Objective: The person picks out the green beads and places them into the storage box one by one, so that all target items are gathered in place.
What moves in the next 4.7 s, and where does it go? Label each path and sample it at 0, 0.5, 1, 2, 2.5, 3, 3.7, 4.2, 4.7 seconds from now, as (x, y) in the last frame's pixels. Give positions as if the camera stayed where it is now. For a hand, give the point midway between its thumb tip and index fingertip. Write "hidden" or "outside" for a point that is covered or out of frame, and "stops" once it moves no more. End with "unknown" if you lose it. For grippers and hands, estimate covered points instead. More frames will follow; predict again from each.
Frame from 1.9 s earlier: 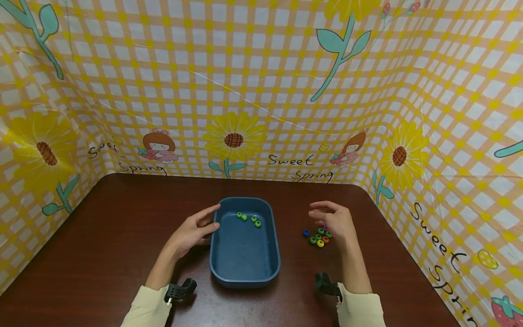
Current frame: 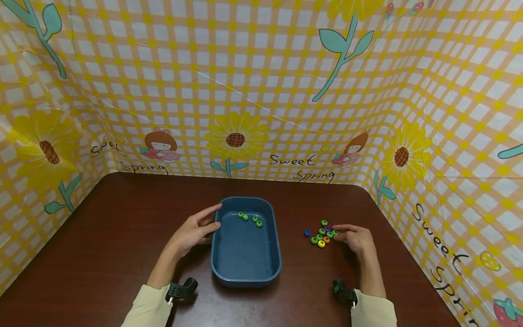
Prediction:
green bead: (335, 233) (335, 234) (335, 234) (333, 223) (315, 216) (293, 213) (268, 217) (267, 220) (266, 221)
right hand: (347, 231) (346, 231) (346, 230) (344, 220) (327, 212) (306, 209) (282, 214) (280, 217) (280, 220)

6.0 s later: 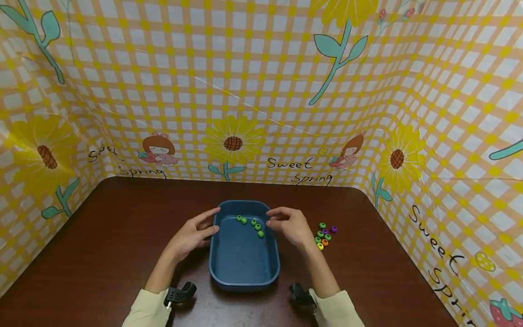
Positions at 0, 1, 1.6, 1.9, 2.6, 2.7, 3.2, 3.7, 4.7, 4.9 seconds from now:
green bead: (327, 237) (327, 237) (327, 237) (327, 237) (329, 239) (329, 239) (330, 239) (330, 238) (294, 217) (283, 217)
right hand: (282, 216) (334, 213) (339, 230) (340, 233) (341, 236) (341, 237) (341, 238) (342, 236) (307, 214) (295, 216)

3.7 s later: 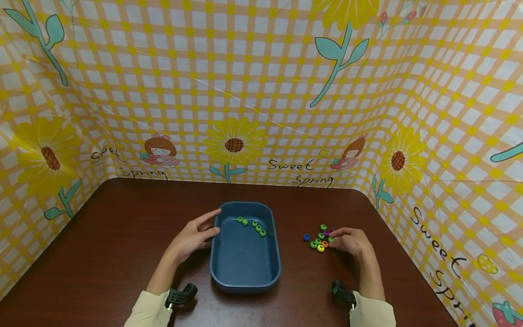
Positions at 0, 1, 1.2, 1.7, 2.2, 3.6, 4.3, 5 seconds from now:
green bead: (331, 240) (295, 218) (283, 219) (269, 223) (269, 226) (237, 242) stops
right hand: (343, 238) (308, 216) (296, 217) (282, 222) (282, 224) (282, 225) (294, 218) (315, 219)

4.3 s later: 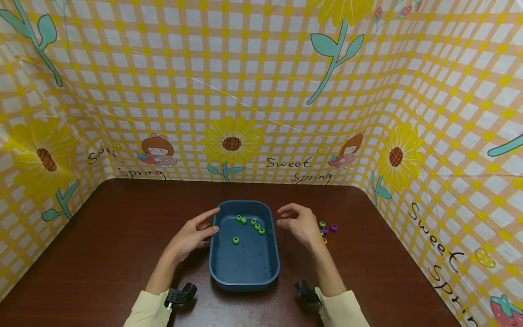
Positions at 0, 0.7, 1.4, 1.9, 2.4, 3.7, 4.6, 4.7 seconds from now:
green bead: (312, 241) (312, 241) (312, 241) (312, 241) (312, 241) (304, 229) (283, 221) (279, 221)
right hand: (292, 216) (313, 216) (323, 230) (324, 238) (324, 240) (317, 227) (296, 220) (292, 220)

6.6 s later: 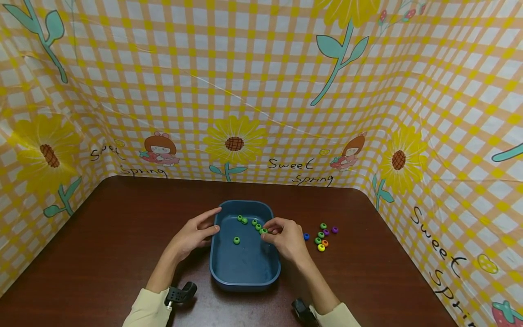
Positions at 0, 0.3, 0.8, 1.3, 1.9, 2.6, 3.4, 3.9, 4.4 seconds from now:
green bead: (265, 231) (262, 241) stops
right hand: (277, 231) (276, 230) (276, 230) (286, 223) (301, 217) (319, 219) (330, 234) (329, 237) (328, 238)

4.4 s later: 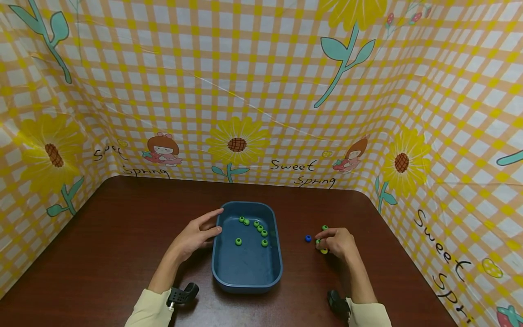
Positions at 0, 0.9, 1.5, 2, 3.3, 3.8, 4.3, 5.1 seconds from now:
green bead: (318, 242) (312, 228) (299, 226) (288, 222) (264, 233) (261, 235) stops
right hand: (330, 240) (324, 227) (310, 224) (299, 221) (276, 230) (273, 233) stops

